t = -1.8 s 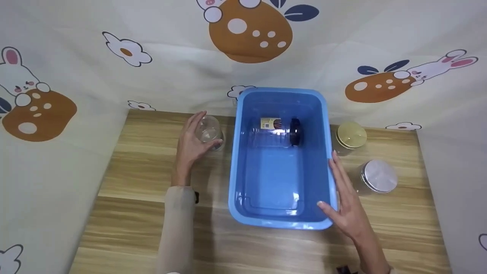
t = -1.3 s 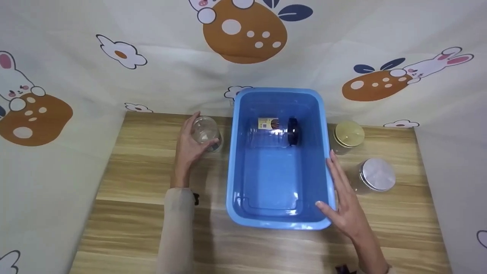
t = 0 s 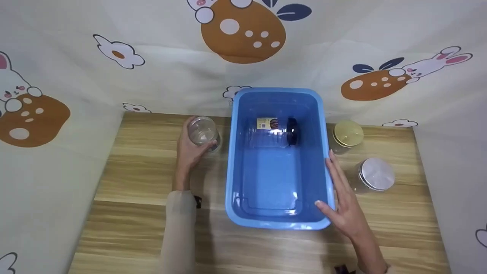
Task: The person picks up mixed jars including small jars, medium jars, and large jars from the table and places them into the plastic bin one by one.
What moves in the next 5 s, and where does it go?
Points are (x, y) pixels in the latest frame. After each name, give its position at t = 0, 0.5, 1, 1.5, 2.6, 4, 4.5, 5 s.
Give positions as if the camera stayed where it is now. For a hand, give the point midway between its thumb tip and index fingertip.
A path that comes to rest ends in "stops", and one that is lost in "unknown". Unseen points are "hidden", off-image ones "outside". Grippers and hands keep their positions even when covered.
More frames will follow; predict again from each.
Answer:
clear plastic jar with clear lid and teal label: (205, 134) (204, 134) (205, 134) (201, 133) (199, 128) (198, 124) (199, 122) (202, 121)
left hand: (202, 131) (202, 132) (203, 130) (200, 130) (199, 123) (200, 121) (202, 119) (204, 118)

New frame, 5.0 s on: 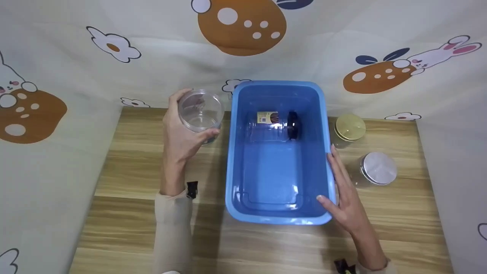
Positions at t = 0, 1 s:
clear plastic jar with clear lid and teal label: (201, 116) (220, 118)
left hand: (203, 113) (227, 115)

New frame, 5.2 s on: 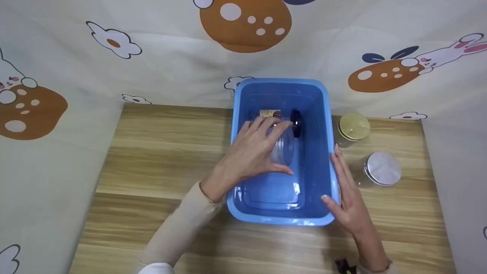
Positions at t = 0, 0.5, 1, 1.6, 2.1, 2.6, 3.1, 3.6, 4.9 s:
clear plastic jar with clear lid and teal label: (270, 147) (271, 153) (272, 158) (274, 164) (274, 167) (274, 168) (274, 170) (274, 172) (272, 178)
left hand: (290, 150) (292, 157) (292, 161) (295, 167) (295, 171) (295, 170) (295, 173) (292, 175) (291, 183)

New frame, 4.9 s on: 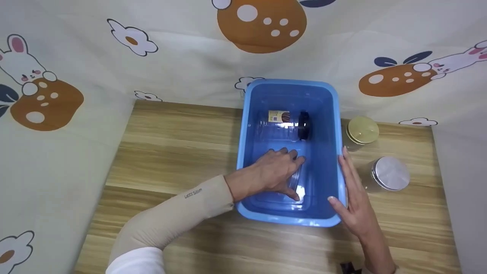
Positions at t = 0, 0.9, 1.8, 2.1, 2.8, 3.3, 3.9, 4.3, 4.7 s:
clear plastic jar with clear lid and teal label: (279, 178) (278, 181) (277, 182) (274, 186) (272, 191) stops
left hand: (297, 184) (294, 185) (294, 185) (294, 184) (300, 180) (302, 178) (302, 173) (303, 170) (301, 166)

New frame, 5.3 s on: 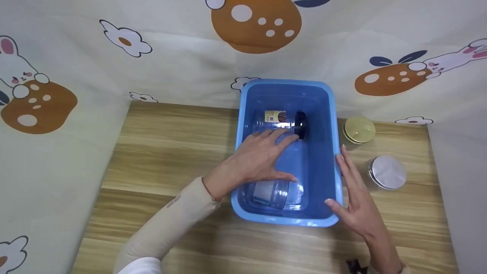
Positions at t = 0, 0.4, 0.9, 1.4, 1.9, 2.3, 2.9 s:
left hand: (295, 160) (294, 157) (290, 153) (283, 150) (280, 149) (274, 148) (266, 148)
right hand: (328, 180) (328, 179) (332, 177) (333, 177) (338, 175) (340, 174) (350, 169)

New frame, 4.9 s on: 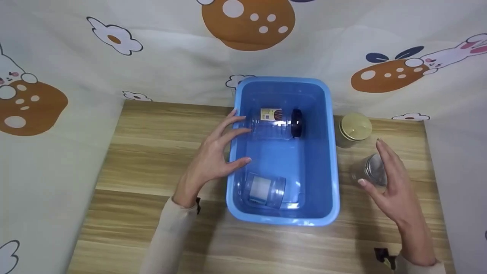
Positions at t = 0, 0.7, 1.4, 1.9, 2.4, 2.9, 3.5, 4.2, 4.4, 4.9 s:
right hand: (366, 165) (370, 166) (373, 166) (374, 166) (376, 166) (377, 168) (378, 168) (380, 169) stops

